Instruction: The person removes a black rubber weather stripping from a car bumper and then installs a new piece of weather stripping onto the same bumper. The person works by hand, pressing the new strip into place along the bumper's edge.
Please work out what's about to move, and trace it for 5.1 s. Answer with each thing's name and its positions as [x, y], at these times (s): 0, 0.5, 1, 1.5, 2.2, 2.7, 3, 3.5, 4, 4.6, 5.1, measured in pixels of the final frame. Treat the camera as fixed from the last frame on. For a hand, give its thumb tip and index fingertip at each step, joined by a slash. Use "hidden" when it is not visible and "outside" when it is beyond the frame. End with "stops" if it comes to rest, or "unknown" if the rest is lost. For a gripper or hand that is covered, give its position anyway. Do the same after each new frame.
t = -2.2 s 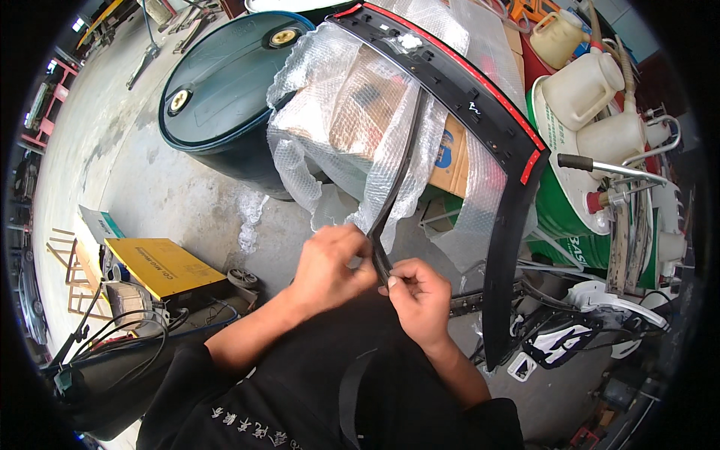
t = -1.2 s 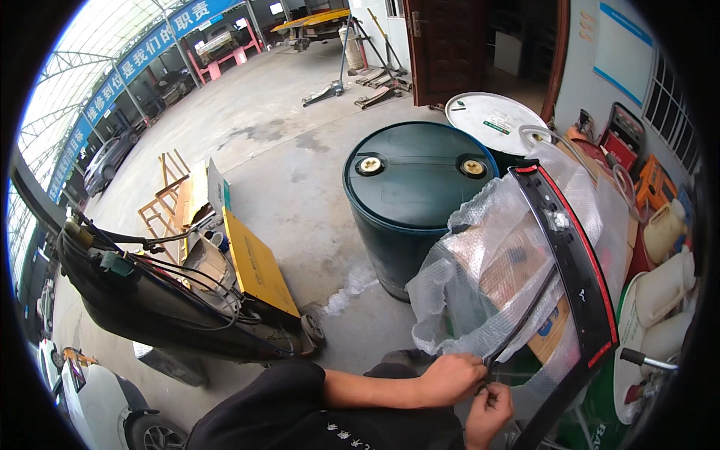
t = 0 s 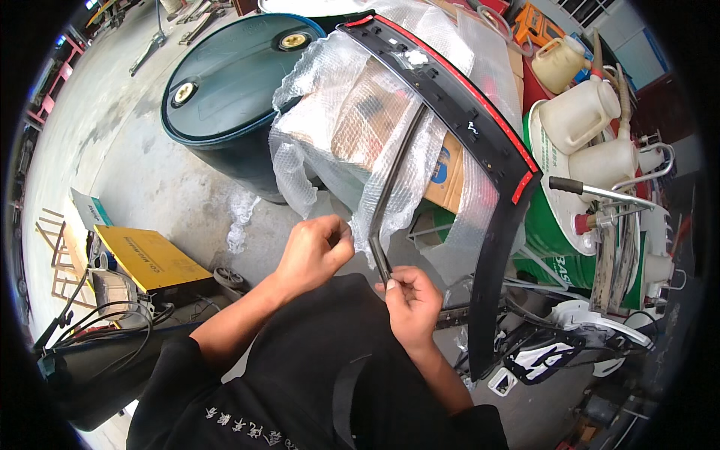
black rubber weather strip: [386, 193] [391, 192] [403, 193] stops
left hand: [351, 240]/[342, 245] [381, 237]/[393, 250] [396, 266]/[402, 266] [401, 269]/[411, 261] [402, 268]/[408, 273] [397, 271]/[406, 271] [401, 274]/[396, 280] [400, 265]/[407, 267] [402, 266]/[395, 278] [406, 266]/[400, 278] [408, 266]/[401, 278]
right hand: [392, 282]/[391, 277] [394, 294]/[397, 289] [413, 296]/[415, 290] [411, 277]/[414, 273] [401, 277]/[412, 281] [406, 288]/[407, 285] [402, 279]/[410, 280] [405, 281]/[411, 279] [404, 275]/[409, 274] [407, 278]/[413, 277] [413, 277]/[417, 276]

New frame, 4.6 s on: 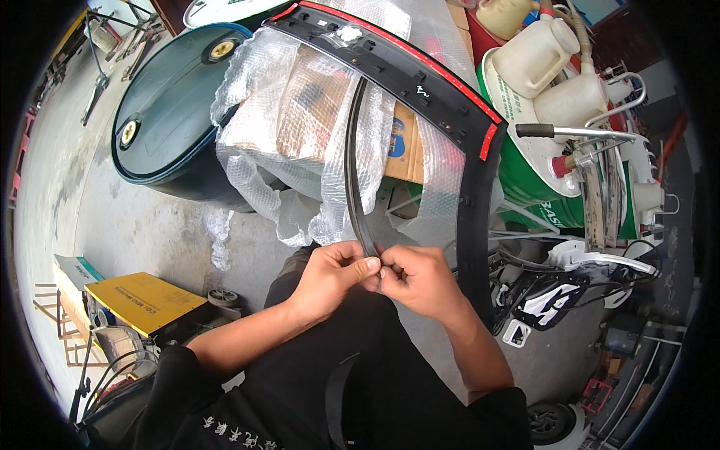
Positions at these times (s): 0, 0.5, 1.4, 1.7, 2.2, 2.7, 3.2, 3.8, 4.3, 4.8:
left hand: [375, 257]/[373, 270] [378, 256]/[373, 270] [376, 253]/[373, 263] [378, 251]/[378, 263] [376, 247]/[375, 259] [382, 250]/[388, 254] [379, 244]/[385, 248] [380, 244]/[383, 252] [377, 237]/[388, 237] [395, 263]/[398, 251]
right hand: [380, 269]/[385, 266] [386, 266]/[389, 264] [381, 261]/[387, 260] [388, 264]/[394, 261] [383, 260]/[384, 254] [383, 261]/[392, 256] [392, 260]/[394, 255] [387, 256]/[389, 255] [406, 254]/[405, 244] [422, 257]/[424, 250]

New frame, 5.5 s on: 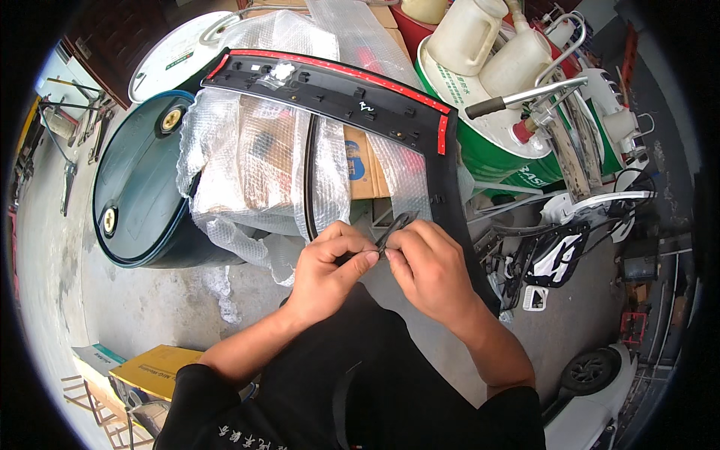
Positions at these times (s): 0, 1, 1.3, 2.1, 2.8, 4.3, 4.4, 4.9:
black rubber weather strip: [308, 208] [305, 205] [305, 206] [305, 195] [299, 199] [287, 219] [286, 220] [282, 220]
left hand: [375, 257]/[374, 253] [369, 256]/[371, 252] [360, 252]/[362, 253] [351, 247]/[351, 248] [337, 259]/[336, 249] [321, 287]/[319, 266] [324, 285]/[320, 268] [326, 281]/[327, 267]
right hand: [392, 255]/[396, 247] [382, 244]/[390, 242] [385, 242]/[390, 240] [371, 238]/[363, 219] [350, 255]/[343, 241] [343, 279]/[340, 262] [341, 282]/[338, 265] [348, 276]/[342, 260]

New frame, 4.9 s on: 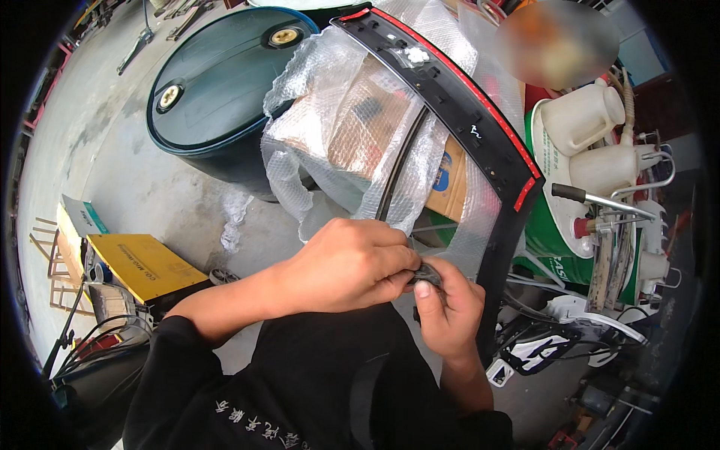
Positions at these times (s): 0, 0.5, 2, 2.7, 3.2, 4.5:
right hand: [419, 280]/[422, 263] [421, 276]/[417, 262] [413, 271]/[419, 261] [415, 264]/[422, 255] [422, 267]/[423, 258] [421, 262]/[420, 256]

